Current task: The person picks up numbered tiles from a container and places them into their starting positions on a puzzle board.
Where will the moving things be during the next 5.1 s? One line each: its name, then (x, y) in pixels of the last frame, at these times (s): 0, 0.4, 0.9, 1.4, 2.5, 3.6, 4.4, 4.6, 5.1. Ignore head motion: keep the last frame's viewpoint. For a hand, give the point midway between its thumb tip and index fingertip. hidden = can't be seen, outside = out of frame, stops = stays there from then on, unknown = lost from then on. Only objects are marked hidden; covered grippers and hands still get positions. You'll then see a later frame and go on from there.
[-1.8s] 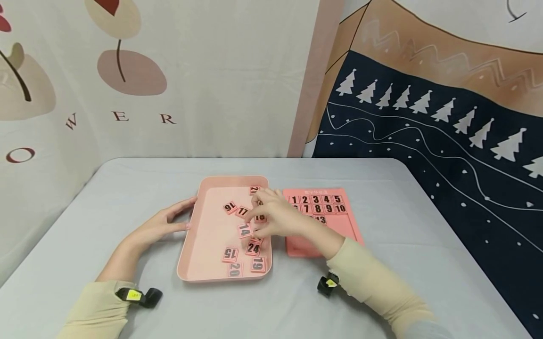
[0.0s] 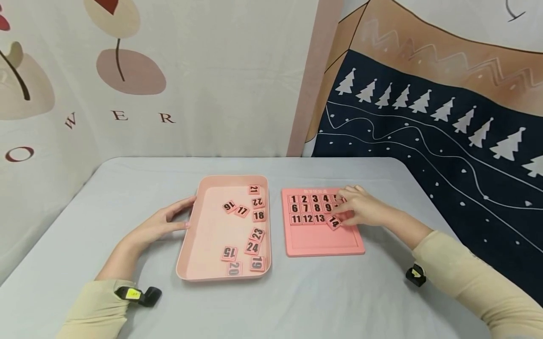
pink number 15 tile: (229, 253) (229, 253) (229, 253) (229, 253) (229, 253) (229, 253) (229, 251) (231, 247) (263, 227)
right hand: (328, 222) (327, 220) (327, 219) (324, 222) (288, 209) (224, 250) (223, 252) (225, 248) (256, 231)

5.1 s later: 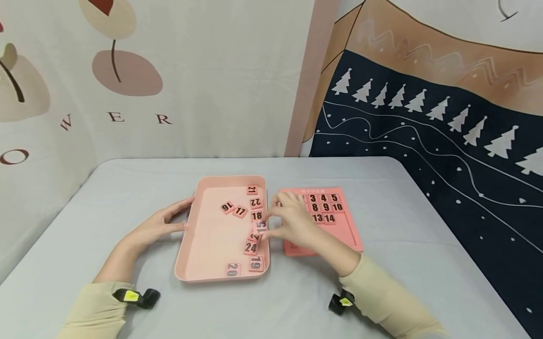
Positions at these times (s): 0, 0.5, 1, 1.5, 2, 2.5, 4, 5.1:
pink number 15 tile: (261, 227) (308, 213) (335, 215) (344, 219) stops
right hand: (255, 231) (301, 218) (329, 220) (338, 223) (336, 225) (336, 223) (276, 207) (220, 207)

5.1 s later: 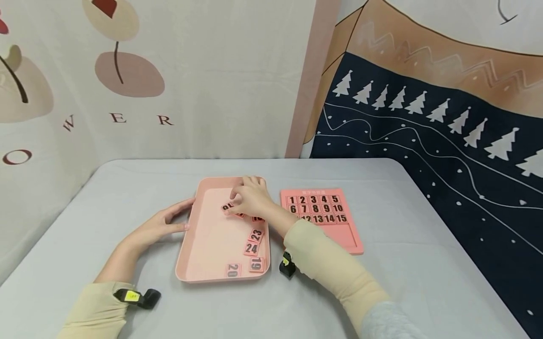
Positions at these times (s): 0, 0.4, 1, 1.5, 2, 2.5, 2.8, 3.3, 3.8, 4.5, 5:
pink number 16 tile: (227, 207) (226, 206) (225, 205) (244, 207) (278, 223) (295, 231) stops
right hand: (221, 207) (223, 211) (222, 207) (242, 207) (274, 222) (291, 229) (293, 232) (291, 230) (291, 228) (292, 236) (290, 233)

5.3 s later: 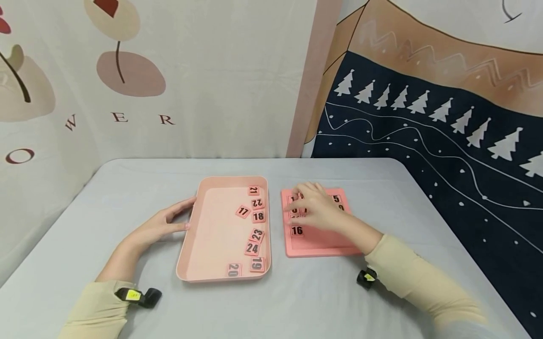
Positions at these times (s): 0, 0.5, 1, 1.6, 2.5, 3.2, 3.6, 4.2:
pink number 17 tile: (243, 212) (243, 212) (243, 211) (243, 210) (280, 216) (311, 230) stops
right hand: (278, 219) (243, 211) (237, 214) (238, 213) (276, 219) (306, 231) (306, 231) (296, 224)

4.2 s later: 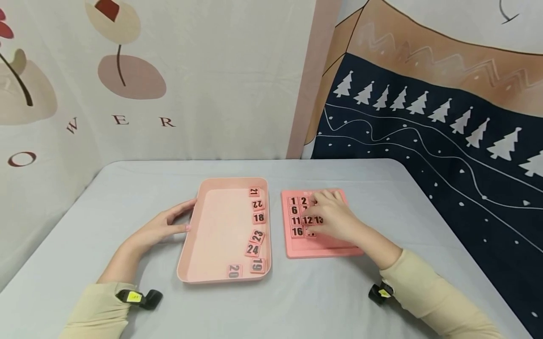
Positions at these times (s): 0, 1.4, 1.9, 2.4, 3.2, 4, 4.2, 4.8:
pink number 18 tile: (259, 218) (259, 218) (259, 218) (259, 218) (258, 220) (287, 211) (308, 219) (322, 229)
right hand: (296, 225) (303, 235) (288, 221) (249, 217) (246, 223) (276, 213) (296, 221) (313, 232)

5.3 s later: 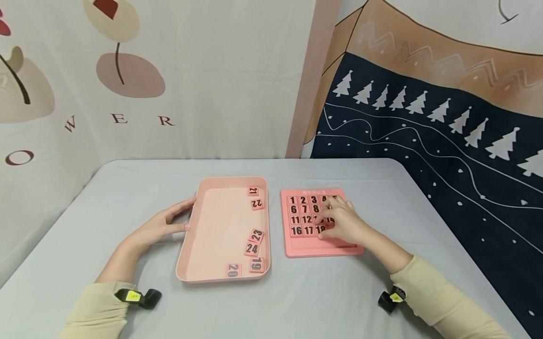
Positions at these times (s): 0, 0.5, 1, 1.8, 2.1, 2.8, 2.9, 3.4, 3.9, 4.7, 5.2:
pink number 19 tile: (256, 265) (256, 265) (256, 265) (257, 265) (256, 266) (255, 265) (255, 264) (255, 253) (248, 269) stops
right hand: (310, 232) (286, 223) (258, 229) (246, 259) (246, 265) (246, 270) (245, 270) (244, 259) (254, 245) (240, 268) (241, 267)

